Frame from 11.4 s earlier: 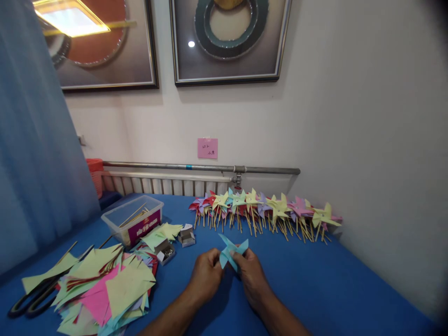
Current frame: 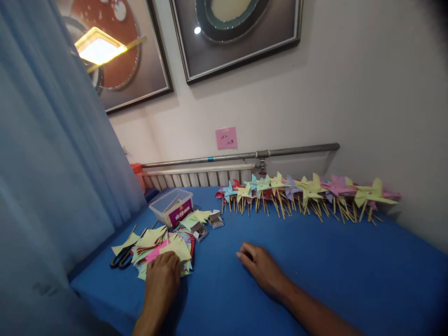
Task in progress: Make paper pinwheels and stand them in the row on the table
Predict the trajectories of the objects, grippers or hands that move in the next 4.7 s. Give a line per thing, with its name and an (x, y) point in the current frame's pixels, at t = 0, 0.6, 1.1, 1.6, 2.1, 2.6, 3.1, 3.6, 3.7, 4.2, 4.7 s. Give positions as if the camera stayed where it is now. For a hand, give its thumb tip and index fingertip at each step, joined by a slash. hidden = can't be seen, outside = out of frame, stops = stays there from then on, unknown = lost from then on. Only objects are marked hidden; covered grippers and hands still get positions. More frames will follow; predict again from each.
pale yellow pinwheel paper: (176, 249) (201, 223) (247, 231) (251, 233) (253, 234) (254, 235) (253, 235) (250, 237) (250, 237) (248, 237) (240, 232)
left hand: (176, 260)/(179, 261) (192, 219)/(193, 221) (238, 224)/(235, 228) (241, 225)/(238, 231) (244, 230)/(246, 233) (245, 235)/(252, 240) (246, 233)/(246, 237) (249, 233)/(245, 240) (249, 233)/(244, 240) (248, 233)/(241, 239) (240, 229)/(235, 233)
right hand: (237, 252)/(245, 262) (242, 242)/(244, 251) (252, 226)/(245, 227) (253, 227)/(248, 225) (252, 227)/(248, 231) (251, 230)/(247, 231) (252, 232)/(250, 231) (249, 231)/(246, 233) (248, 232)/(246, 234) (247, 234)/(245, 233) (253, 232)/(249, 220)

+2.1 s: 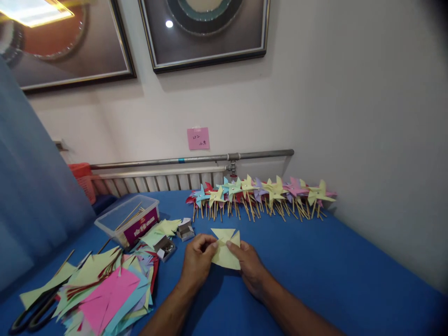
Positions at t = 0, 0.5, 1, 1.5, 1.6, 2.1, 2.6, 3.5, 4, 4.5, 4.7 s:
pale yellow pinwheel paper: (226, 247) (227, 248) (226, 247) (223, 252) (223, 252) (220, 252) (211, 247) (211, 249) (215, 253) stops
left hand: (216, 242)/(218, 245) (217, 247)/(224, 253) (218, 245)/(218, 249) (221, 245)/(217, 253) (221, 245)/(216, 253) (220, 245)/(213, 253) (211, 241)/(206, 246) (213, 243)/(206, 248) (217, 246)/(209, 251) stops
right hand: (225, 238)/(220, 241) (224, 241)/(219, 242) (224, 242)/(222, 240) (222, 243)/(218, 243) (220, 244)/(218, 245) (219, 247)/(217, 244) (225, 244)/(221, 229) (224, 250)/(219, 251) (221, 251)/(219, 258) (220, 255)/(220, 255) (222, 257)/(222, 257)

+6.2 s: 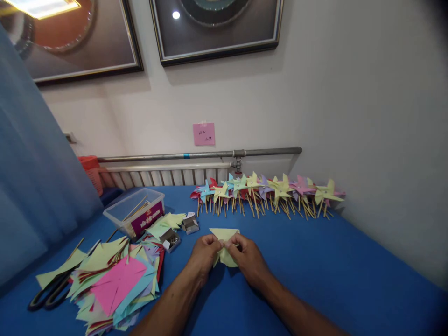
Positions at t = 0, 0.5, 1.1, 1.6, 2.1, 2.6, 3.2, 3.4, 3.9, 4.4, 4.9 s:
right hand: (226, 241)/(229, 250) (227, 244)/(228, 245) (227, 248)/(223, 230) (225, 244)/(222, 230) (227, 242)/(228, 247) (228, 242)/(230, 242) (229, 239)/(231, 221) (231, 233)/(231, 233) (228, 237)/(226, 242) (226, 238)/(229, 225) (226, 242)/(231, 220)

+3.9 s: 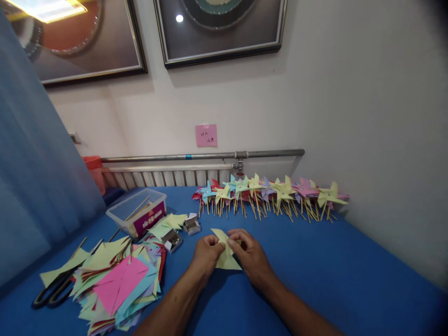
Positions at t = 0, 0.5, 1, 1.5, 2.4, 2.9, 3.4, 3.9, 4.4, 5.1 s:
pale yellow pinwheel paper: (227, 249) (229, 248) (224, 245) (224, 242) (224, 239) (221, 236) (222, 236) (226, 240) (228, 243) (227, 243)
left hand: (227, 244)/(221, 248) (230, 243)/(223, 248) (224, 239)/(217, 244) (227, 244)/(222, 245) (227, 239)/(219, 245) (221, 235)/(215, 243) (222, 236)/(216, 245) (226, 238)/(220, 246) (230, 240)/(222, 248) (229, 240)/(220, 247)
right hand: (230, 238)/(229, 243) (228, 240)/(231, 227) (228, 243)/(233, 221) (228, 242)/(228, 250) (227, 243)/(228, 235) (225, 249)/(225, 248) (224, 245)/(229, 252) (229, 236)/(227, 240) (227, 240)/(225, 243) (225, 240)/(224, 243)

